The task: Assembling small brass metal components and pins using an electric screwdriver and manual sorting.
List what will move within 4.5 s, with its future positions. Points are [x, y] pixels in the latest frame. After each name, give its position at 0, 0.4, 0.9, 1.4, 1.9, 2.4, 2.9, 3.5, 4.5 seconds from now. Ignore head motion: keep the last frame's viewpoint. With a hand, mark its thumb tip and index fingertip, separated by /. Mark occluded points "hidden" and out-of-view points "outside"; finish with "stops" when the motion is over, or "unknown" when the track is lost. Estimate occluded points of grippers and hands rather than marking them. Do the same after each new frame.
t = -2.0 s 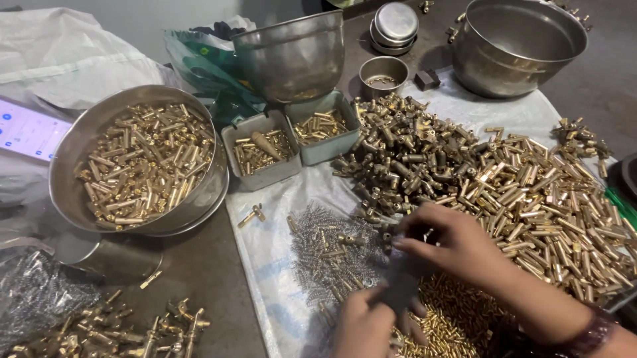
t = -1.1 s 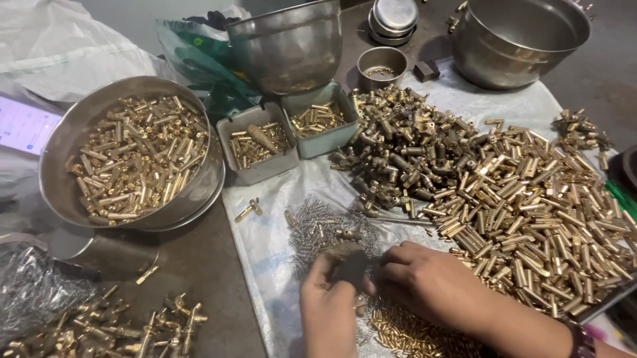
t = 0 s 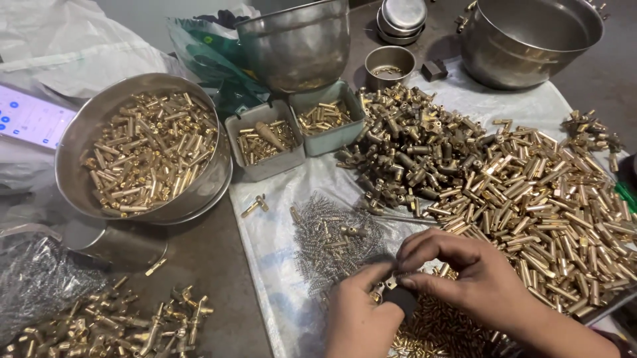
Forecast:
brass flanged valve body: [386, 285] [392, 281] [394, 291] [397, 294] [374, 315] [378, 320] [381, 323] [392, 315] hidden
left hand: [394, 299]/[391, 259] [405, 306]/[414, 281] [406, 305]/[402, 271] [412, 307]/[403, 288] [378, 276]/[391, 276] [373, 275]/[396, 290] [375, 278]/[396, 283] [399, 280]/[403, 284] [354, 272]/[355, 248]
right hand: [410, 286]/[407, 274] [435, 219]/[432, 204] [430, 279]/[414, 268] [419, 288]/[417, 276] [431, 278]/[415, 258] [424, 276]/[421, 257] [405, 304]/[403, 287] [409, 303]/[410, 288] [422, 319]/[416, 298]

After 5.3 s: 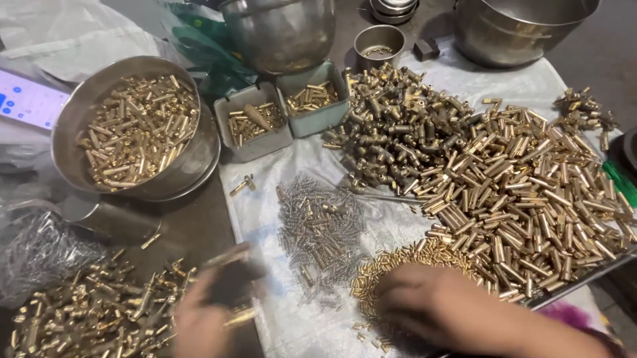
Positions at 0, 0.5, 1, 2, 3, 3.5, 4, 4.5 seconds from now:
brass flanged valve body: [227, 259] [113, 301] [357, 300] [369, 262] [355, 265] [348, 267] [356, 273] hidden
left hand: [227, 291]/[235, 252] [133, 329]/[119, 291] [369, 325]/[376, 286] [384, 272]/[388, 256] [385, 282]/[385, 277] [340, 239]/[361, 257] [347, 244]/[371, 268] [354, 264]/[364, 267]
right hand: [399, 323]/[385, 312] [347, 322]/[343, 309] [381, 305]/[375, 288] [419, 214]/[419, 194] [405, 268]/[395, 244] [396, 267]/[376, 245] [394, 262]/[383, 247] [386, 276]/[377, 258]

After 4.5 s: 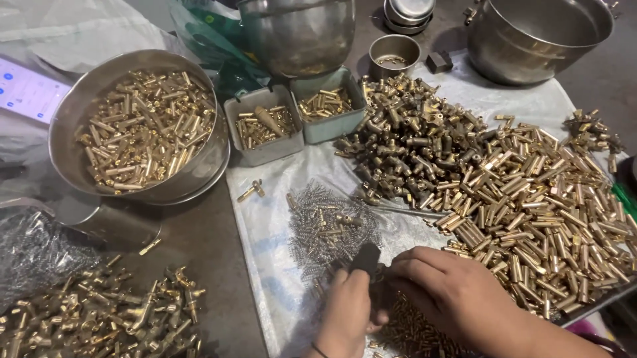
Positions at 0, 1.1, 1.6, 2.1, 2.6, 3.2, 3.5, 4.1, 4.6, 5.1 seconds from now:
brass flanged valve body: hidden hidden [359, 260] [327, 238] [335, 241] [392, 273] [394, 285] [397, 282] [389, 271] [404, 290]
brass tube sleeve: hidden hidden hidden hidden hidden hidden hidden hidden [435, 221] [413, 272]
left hand: [363, 275]/[373, 279] [395, 280]/[408, 273] [377, 278]/[380, 252] [346, 256]/[342, 217] [353, 257]/[357, 236] [398, 298]/[401, 264] [405, 294]/[406, 262] [401, 307]/[420, 282] [389, 300]/[403, 270] [417, 309]/[420, 290]
right hand: [404, 293]/[395, 273] [375, 224]/[369, 204] [441, 252]/[441, 237] outside/[392, 348] [400, 286]/[388, 263] [433, 274]/[422, 251] [424, 284]/[417, 276] [449, 231]/[440, 210] [452, 236]/[438, 211] [428, 270]/[423, 259]

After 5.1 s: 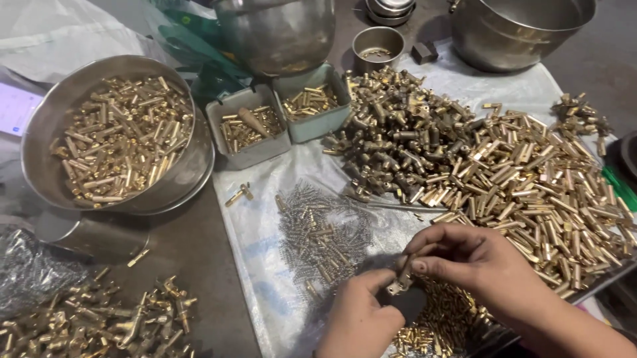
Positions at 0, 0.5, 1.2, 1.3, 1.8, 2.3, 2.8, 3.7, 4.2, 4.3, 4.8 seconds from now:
brass flanged valve body: [398, 286] [385, 291] [368, 297] [366, 292] [383, 306] hidden hidden hidden hidden hidden hidden
brass flanged valve body: hidden hidden hidden hidden hidden hidden hidden [387, 269] [383, 269] [384, 273] [398, 284]
brass tube sleeve: [406, 267] [390, 269] [369, 271] [366, 266] hidden hidden hidden hidden hidden hidden hidden
left hand: [412, 305]/[415, 285] [383, 275]/[395, 272] [354, 261]/[384, 281] [351, 256]/[376, 270] [374, 261]/[399, 290] [387, 271]/[401, 281] [358, 262]/[359, 240] [393, 294]/[396, 262] [393, 286]/[396, 262] [392, 293]/[395, 259] [414, 300]/[415, 279]
right hand: [421, 265]/[416, 253] [451, 202]/[447, 182] [413, 225]/[410, 212] [409, 260]/[402, 248] [400, 294]/[401, 277] [420, 168]/[424, 149] [417, 223]/[417, 210] [410, 268]/[401, 256] [438, 222]/[435, 202] [420, 260]/[405, 241] [413, 265]/[412, 261]

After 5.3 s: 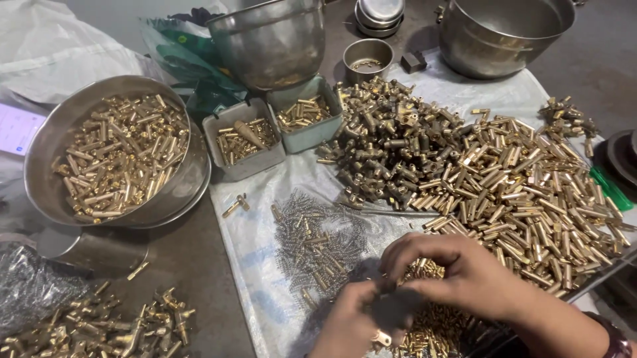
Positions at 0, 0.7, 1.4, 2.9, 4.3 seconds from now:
brass flanged valve body: [382, 336] [361, 319] [361, 320] [369, 326] hidden
left hand: [395, 300]/[398, 297] [361, 278]/[378, 283] [346, 276]/[354, 273] [358, 284]/[363, 282] [390, 297]/[386, 277]
right hand: [403, 295]/[398, 282] [417, 262]/[416, 243] [390, 294]/[384, 276] [393, 297]/[396, 284] [409, 244]/[406, 226]

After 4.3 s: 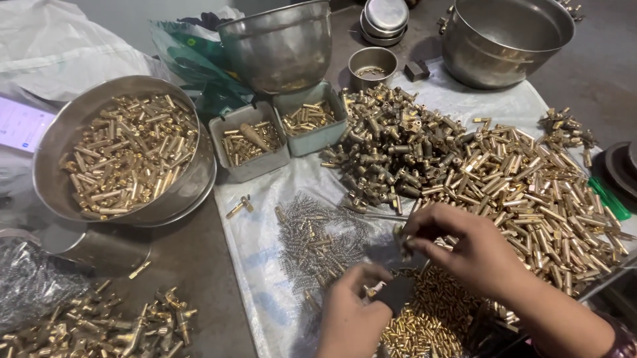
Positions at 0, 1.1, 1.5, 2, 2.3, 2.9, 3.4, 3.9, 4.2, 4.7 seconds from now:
brass flanged valve body: [403, 242] [368, 330] outside [395, 318] [409, 286] [430, 327] [402, 295] [382, 278] [381, 278] [395, 290]
left hand: [398, 300]/[393, 280] [395, 341]/[389, 313] outside outside/[167, 293] [425, 316]/[414, 262] [434, 337]/[437, 318] [417, 309]/[410, 297] [393, 304]/[393, 268] [390, 307]/[395, 276] [398, 308]/[395, 279]
right hand: [417, 248]/[414, 230] [423, 260]/[419, 243] [418, 261]/[413, 243] [415, 260]/[411, 242] [437, 237]/[428, 221] [382, 256]/[371, 244] [393, 263]/[381, 244] [420, 268]/[406, 259] [410, 276]/[401, 273] [412, 286]/[406, 270]

